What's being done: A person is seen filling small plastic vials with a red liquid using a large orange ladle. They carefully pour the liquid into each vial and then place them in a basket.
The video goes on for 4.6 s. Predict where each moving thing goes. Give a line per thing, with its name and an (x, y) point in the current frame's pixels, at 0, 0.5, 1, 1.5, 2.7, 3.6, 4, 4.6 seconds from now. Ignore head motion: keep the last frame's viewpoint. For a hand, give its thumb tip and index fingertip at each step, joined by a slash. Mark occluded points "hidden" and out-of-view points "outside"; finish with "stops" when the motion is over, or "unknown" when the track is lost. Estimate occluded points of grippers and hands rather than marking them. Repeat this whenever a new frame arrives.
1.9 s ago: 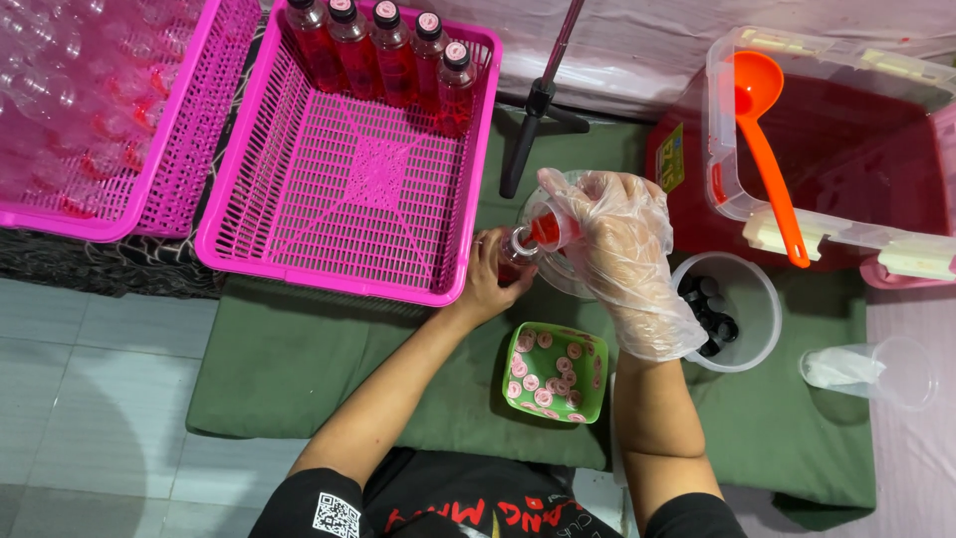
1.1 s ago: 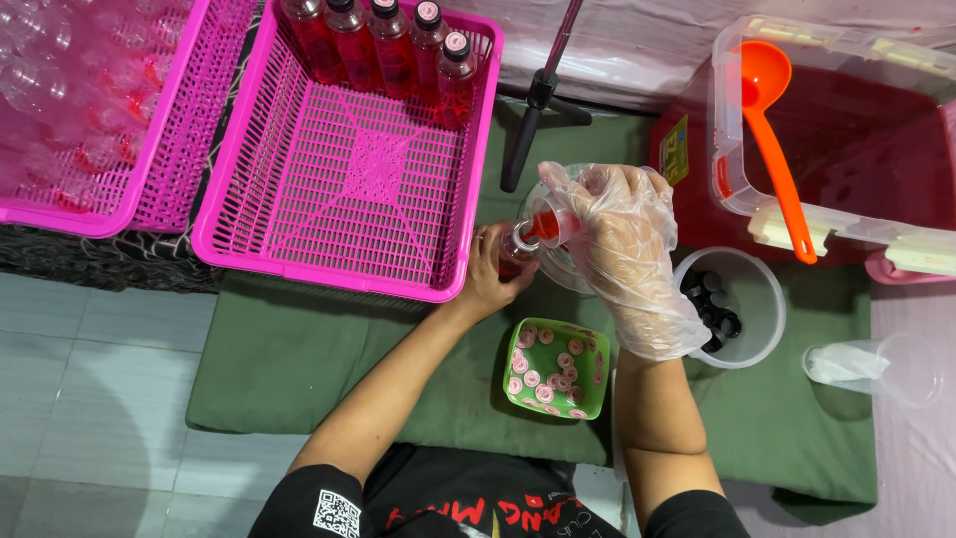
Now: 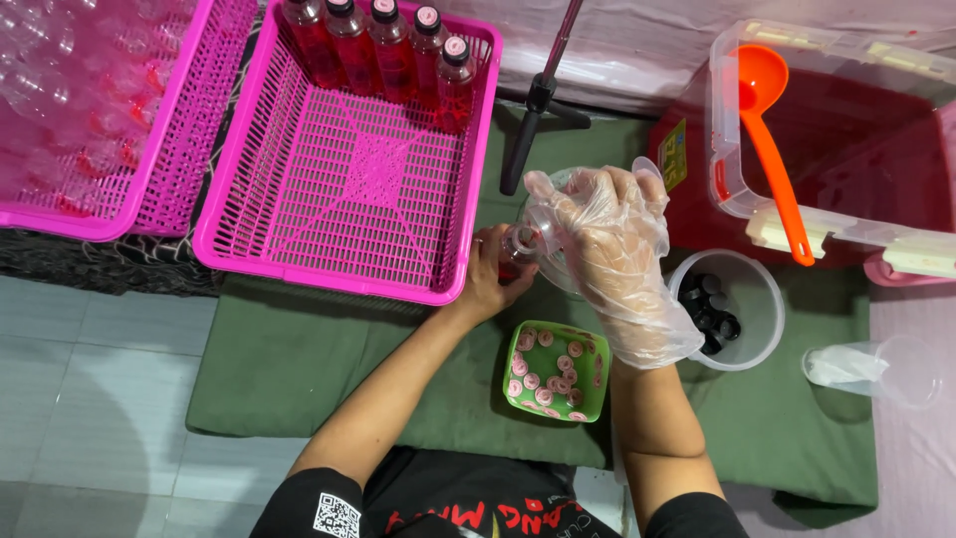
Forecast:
orange ladle: (765, 142) (765, 142) (765, 142) (765, 142) (792, 139) (805, 161) (816, 168) (818, 166)
clear plastic measuring cylinder: (565, 221) (586, 215) stops
right hand: (550, 231)/(545, 179) (575, 215)/(569, 160) (581, 241)/(599, 184) (581, 238)/(611, 183) (842, 234)/(835, 209) (835, 169)/(844, 175) (860, 182)/(864, 171) (818, 173)/(849, 177)

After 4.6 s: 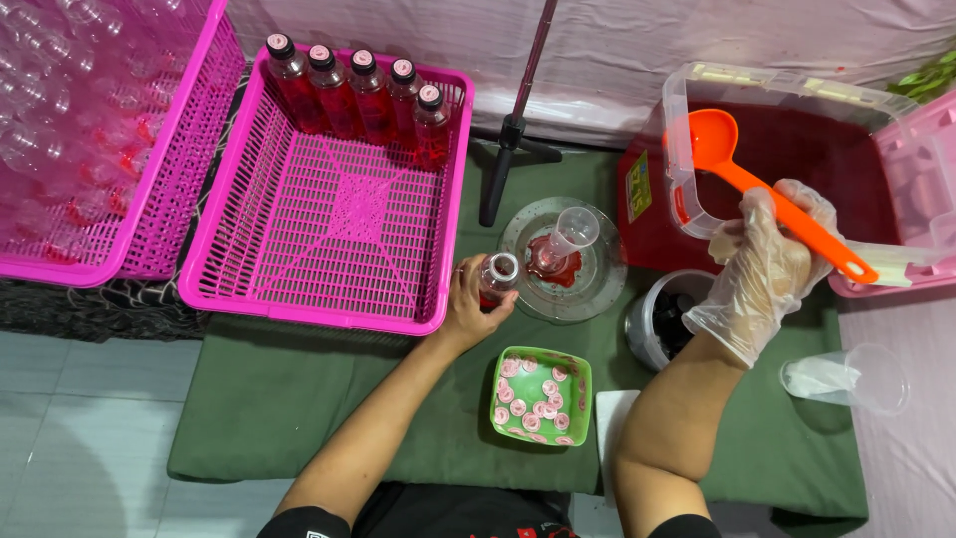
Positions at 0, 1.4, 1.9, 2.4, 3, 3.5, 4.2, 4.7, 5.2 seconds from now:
orange ladle: (759, 188) (788, 201) (803, 210) (746, 223) (717, 237) (710, 242) (705, 245) stops
right hand: (756, 195)/(783, 197) (835, 215)/(809, 196) (881, 236)/(843, 216) (822, 240)/(775, 220) (766, 233)/(725, 227) (749, 233)/(719, 242) (733, 235)/(702, 235) (731, 237)/(702, 221) (735, 262)/(703, 232)

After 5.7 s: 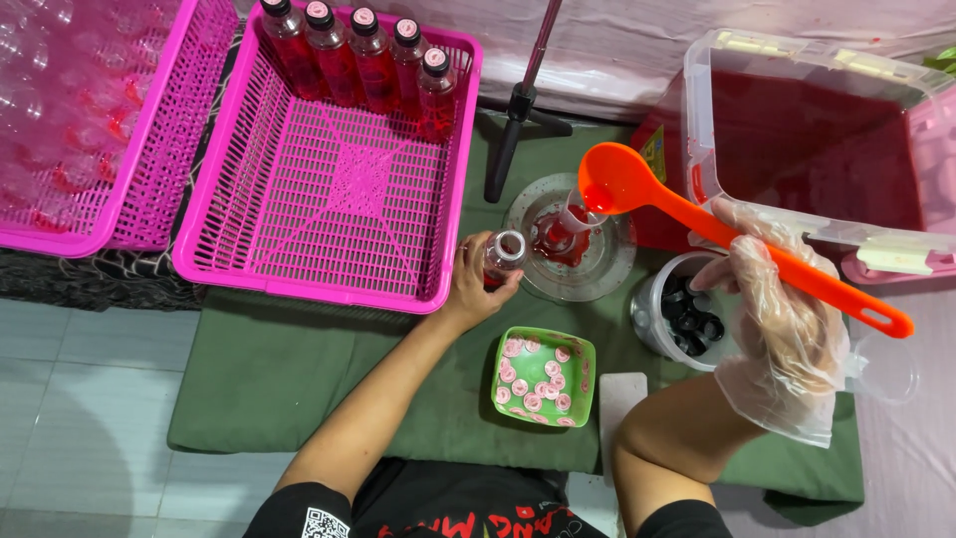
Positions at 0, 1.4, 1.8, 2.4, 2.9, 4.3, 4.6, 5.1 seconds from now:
orange ladle: (715, 230) (803, 170) (791, 175) (817, 170) (842, 178) (760, 215) (743, 222) (727, 228)
right hand: (755, 274)/(738, 238) (839, 181)/(817, 161) (823, 181)/(766, 180) (862, 186)/(837, 166) (898, 196)/(866, 176) (820, 214)/(780, 198) (787, 211)/(746, 208) (764, 220)/(730, 204)

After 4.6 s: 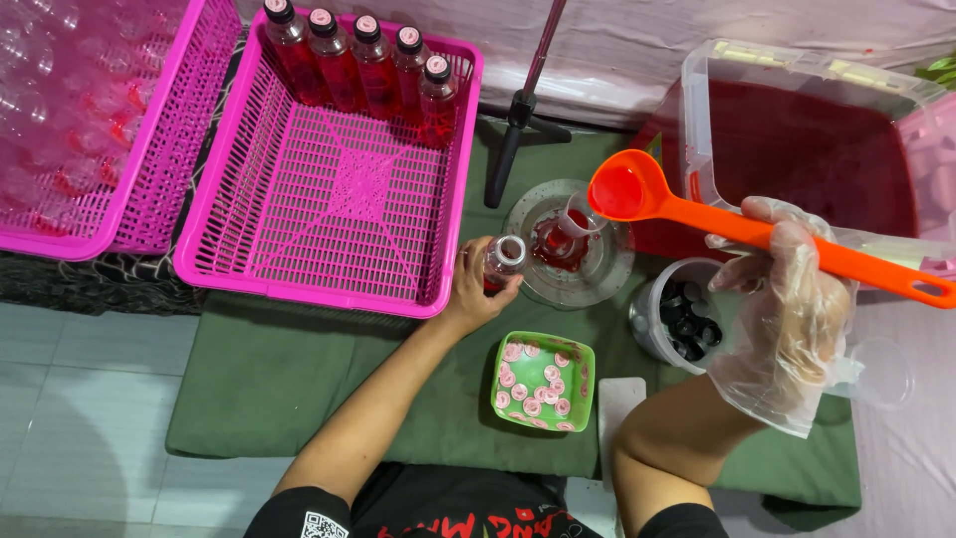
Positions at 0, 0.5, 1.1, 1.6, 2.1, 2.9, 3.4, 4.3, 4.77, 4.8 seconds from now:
orange ladle: (741, 229) (725, 235) (714, 240) (703, 243) (719, 241) (829, 169) (794, 171) (803, 170) (790, 177) (790, 177)
right hand: (785, 219)/(744, 215) (762, 227)/(729, 211) (751, 275)/(729, 258) (728, 266)/(715, 257) (750, 253)/(725, 240) (871, 196)/(860, 168) (820, 190)/(808, 164) (839, 192)/(816, 168) (814, 190)/(797, 166) (815, 190)/(799, 165)

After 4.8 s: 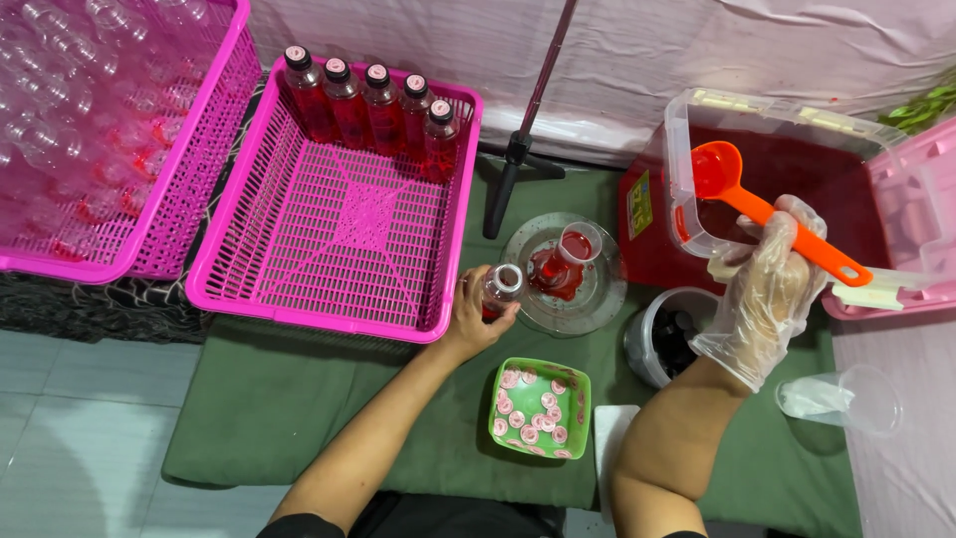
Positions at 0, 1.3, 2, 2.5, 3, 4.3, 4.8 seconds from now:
orange ladle: (762, 212) (784, 230) (723, 266) (710, 268) (717, 263) (749, 202) (719, 199)
right hand: (784, 224)/(769, 202) (853, 257)/(827, 237) (748, 266)/(724, 246) (736, 264)/(707, 261) (751, 263)/(725, 242) (796, 232)/(788, 225) (749, 241)/(754, 237)

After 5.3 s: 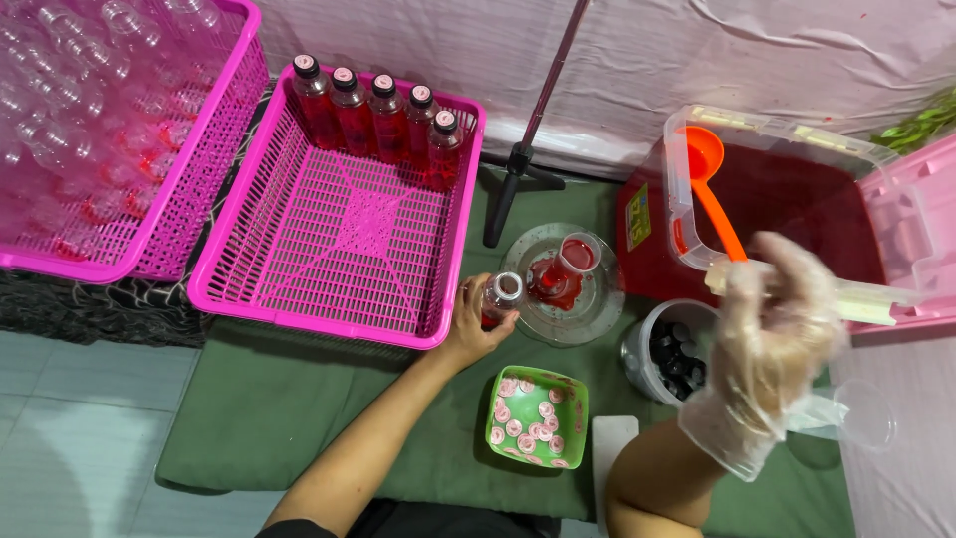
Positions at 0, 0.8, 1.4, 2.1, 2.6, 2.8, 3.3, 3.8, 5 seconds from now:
clear plastic measuring cylinder: (568, 265) (567, 266) (567, 262) (570, 250) (570, 247) (565, 252) (550, 267) stops
right hand: (747, 268)/(755, 241) (551, 280)/(579, 247) (552, 279)/(568, 243) (557, 263)/(564, 226) (560, 271)/(561, 222) (557, 274)/(552, 227) (532, 290)/(538, 242) (532, 298)/(533, 249) (534, 302)/(531, 252)

